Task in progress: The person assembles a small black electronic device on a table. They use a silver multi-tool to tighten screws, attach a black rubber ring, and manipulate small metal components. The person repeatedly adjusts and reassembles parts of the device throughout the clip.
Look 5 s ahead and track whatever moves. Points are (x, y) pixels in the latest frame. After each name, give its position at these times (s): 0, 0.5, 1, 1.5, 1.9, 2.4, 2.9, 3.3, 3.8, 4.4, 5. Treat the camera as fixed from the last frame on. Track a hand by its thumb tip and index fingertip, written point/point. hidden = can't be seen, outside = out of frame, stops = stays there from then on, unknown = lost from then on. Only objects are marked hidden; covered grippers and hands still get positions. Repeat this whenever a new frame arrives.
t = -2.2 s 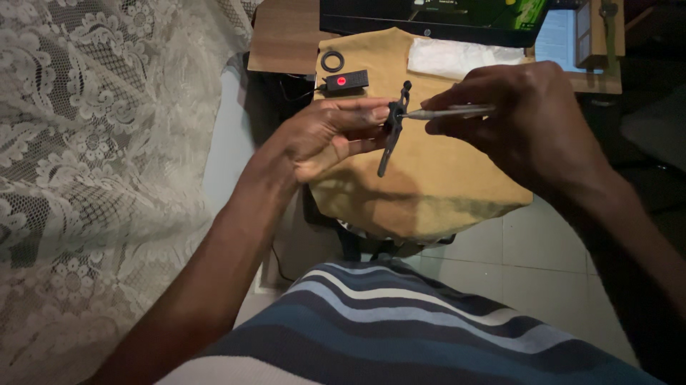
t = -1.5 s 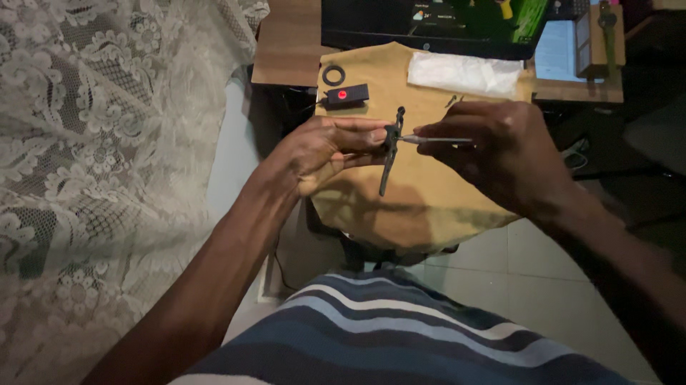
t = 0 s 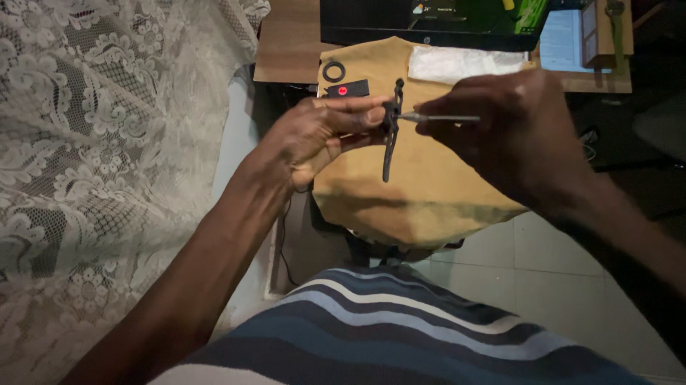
black rubber strap mount: (392, 119) (391, 108) (389, 106) (395, 106) (388, 105) (400, 94) (403, 125) (396, 167) (409, 137) (422, 126) (434, 110)
silver pen-shaped screwdriver: (445, 118) (447, 106) (442, 104) (455, 99) (496, 93) (497, 110) (479, 130) (467, 130) hidden hidden hidden
left hand: (376, 117)/(387, 107) (377, 106)/(392, 92) (374, 101)/(389, 87) (374, 101)/(394, 94) (367, 106)/(387, 89) (375, 102)/(395, 78) (384, 113)/(388, 117) (397, 154)/(400, 149) (401, 132)/(404, 131) (420, 127)/(418, 108) (443, 122)/(426, 78)
right hand: (428, 125)/(424, 115) (426, 114)/(428, 101) (424, 99)/(425, 95) (440, 110)/(443, 91) (476, 105)/(489, 90) (485, 114)/(493, 105) (464, 129)/(474, 117) (454, 129)/(468, 124) (431, 128)/(423, 122) (449, 127)/(430, 119) (461, 107)/(449, 108)

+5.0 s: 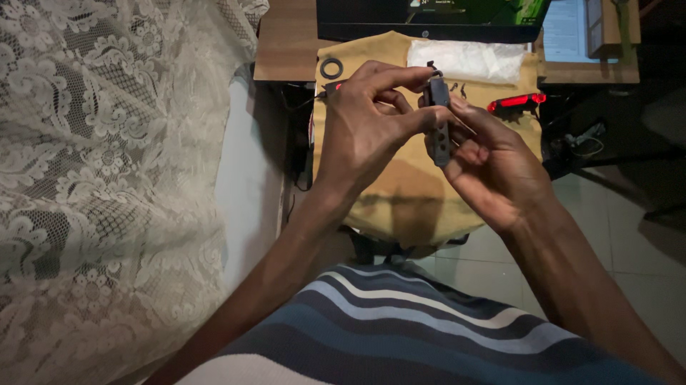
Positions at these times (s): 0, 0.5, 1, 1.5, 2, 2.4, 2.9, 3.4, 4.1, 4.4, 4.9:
black rubber strap mount: (437, 103) (442, 103) (436, 107) (423, 132) (413, 132) (407, 139) (405, 144) (406, 146) (413, 140) (415, 137) (395, 139)
left hand: (446, 115)/(430, 71) (450, 121)/(422, 59) (446, 122)/(432, 79) (429, 145)/(409, 113) (394, 131)/(403, 130) (395, 140)/(399, 134) (396, 139)/(396, 144) (388, 140)/(394, 143) (380, 135)/(390, 136) (378, 128)/(386, 134) (391, 122)/(396, 128)
right hand: (465, 99)/(452, 101) (469, 104)/(447, 103) (460, 107)/(433, 103) (435, 118)/(427, 119) (410, 135)/(423, 120) (410, 150)/(415, 133) (412, 148)/(413, 138) (417, 149)/(414, 141) (432, 149)/(421, 143) (436, 141)/(422, 135) (409, 155)/(409, 138)

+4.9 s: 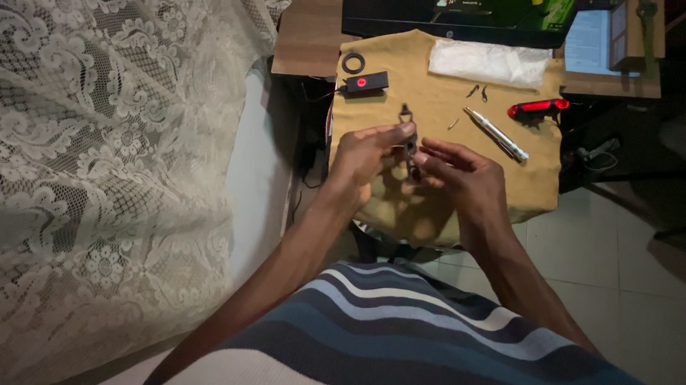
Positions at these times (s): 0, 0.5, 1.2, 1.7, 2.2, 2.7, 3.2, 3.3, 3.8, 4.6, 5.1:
black rubber strap mount: (409, 144) (402, 115) (401, 115) (413, 126) (406, 116) (403, 110) (422, 117) (421, 120) (411, 124) (412, 131) (408, 133)
left hand: (407, 127)/(411, 133) (388, 110)/(401, 109) (382, 108)/(395, 98) (394, 112)/(407, 116) (394, 115)/(394, 104) (405, 112)/(394, 95) (408, 106)/(416, 100) (407, 106)/(414, 102) (407, 106)/(418, 99) (414, 118)/(426, 106) (405, 116)/(409, 113)
right hand: (422, 161)/(423, 144) (429, 162)/(424, 154) (428, 139)/(424, 132) (435, 131)/(434, 122) (441, 132)/(439, 126) (413, 136)/(422, 111) (441, 114)/(432, 103) (444, 112)/(433, 103) (449, 114)/(437, 100) (439, 127)/(433, 105) (423, 132)/(426, 112)

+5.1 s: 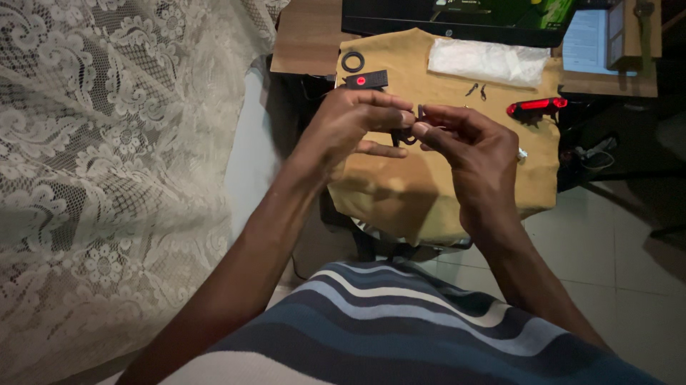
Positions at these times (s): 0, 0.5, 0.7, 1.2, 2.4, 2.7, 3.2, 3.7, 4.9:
black rubber strap mount: (406, 132) (402, 131) (401, 131) (408, 129) (406, 118) (413, 112) (435, 101) (450, 82) (425, 117)
left hand: (402, 114)/(407, 111) (394, 112)/(404, 112) (393, 115)/(404, 115) (398, 111)/(411, 111) (390, 105)/(411, 101) (401, 108)/(407, 106) (395, 88)/(403, 88) (456, 110)/(425, 61) (404, 121)/(411, 119)
right hand: (421, 130)/(424, 109) (415, 131)/(418, 115) (415, 133)/(422, 122) (420, 127)/(434, 107) (438, 123)/(443, 100) (416, 129)/(425, 116) (462, 113)/(455, 96) (475, 98)/(457, 91) (438, 129)/(447, 99)

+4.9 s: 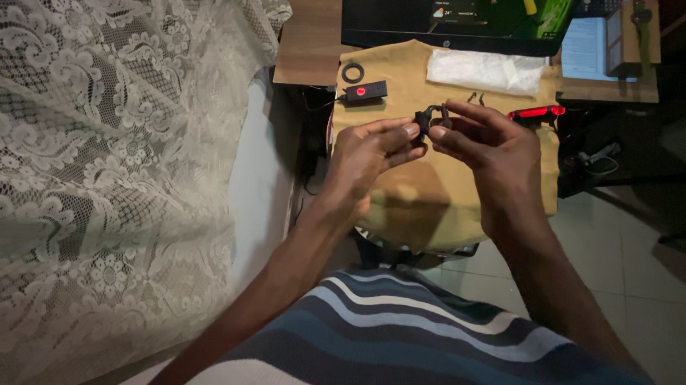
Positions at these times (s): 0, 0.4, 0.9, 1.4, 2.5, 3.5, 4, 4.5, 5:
black rubber strap mount: (428, 123) (428, 126) (443, 104) (448, 100) (432, 130) (430, 145) stops
left hand: (406, 127)/(414, 125) (402, 131)/(413, 128) (405, 111)/(407, 98) (423, 98)/(422, 102) (392, 128)/(396, 122) (413, 135)/(429, 137) (413, 138)/(427, 140) (416, 140)/(433, 143) (419, 141)/(429, 148)
right hand: (440, 135)/(449, 105) (437, 136)/(449, 107) (462, 120)/(444, 103) (462, 119)/(452, 94) (443, 142)/(449, 120) (457, 132)/(439, 126) (451, 146)/(441, 134) (458, 138)/(451, 144) (457, 132)/(445, 144)

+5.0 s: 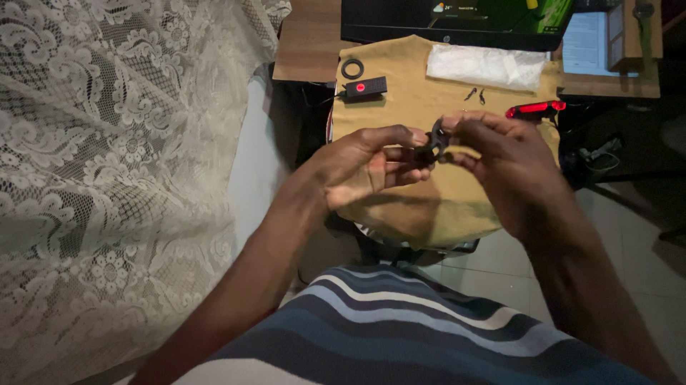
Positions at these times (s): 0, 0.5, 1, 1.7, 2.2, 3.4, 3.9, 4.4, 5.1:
black rubber strap mount: (433, 143) (433, 145) (437, 143) (431, 133) (421, 134) (423, 122) (425, 145) (418, 150) (440, 124)
left hand: (418, 137)/(429, 143) (421, 133)/(433, 133) (422, 133)/(434, 134) (437, 113)/(438, 111) (429, 108)/(439, 108) (406, 116)/(414, 103) (426, 127)/(414, 122) (411, 119)/(408, 123) (437, 122)/(421, 123)
right hand: (457, 126)/(445, 139) (463, 122)/(444, 135) (471, 116)/(453, 121) (456, 106)/(445, 109) (452, 104)/(445, 107) (431, 144)/(429, 136) (428, 151)/(433, 134) (426, 169)/(428, 151) (440, 146)/(444, 130)

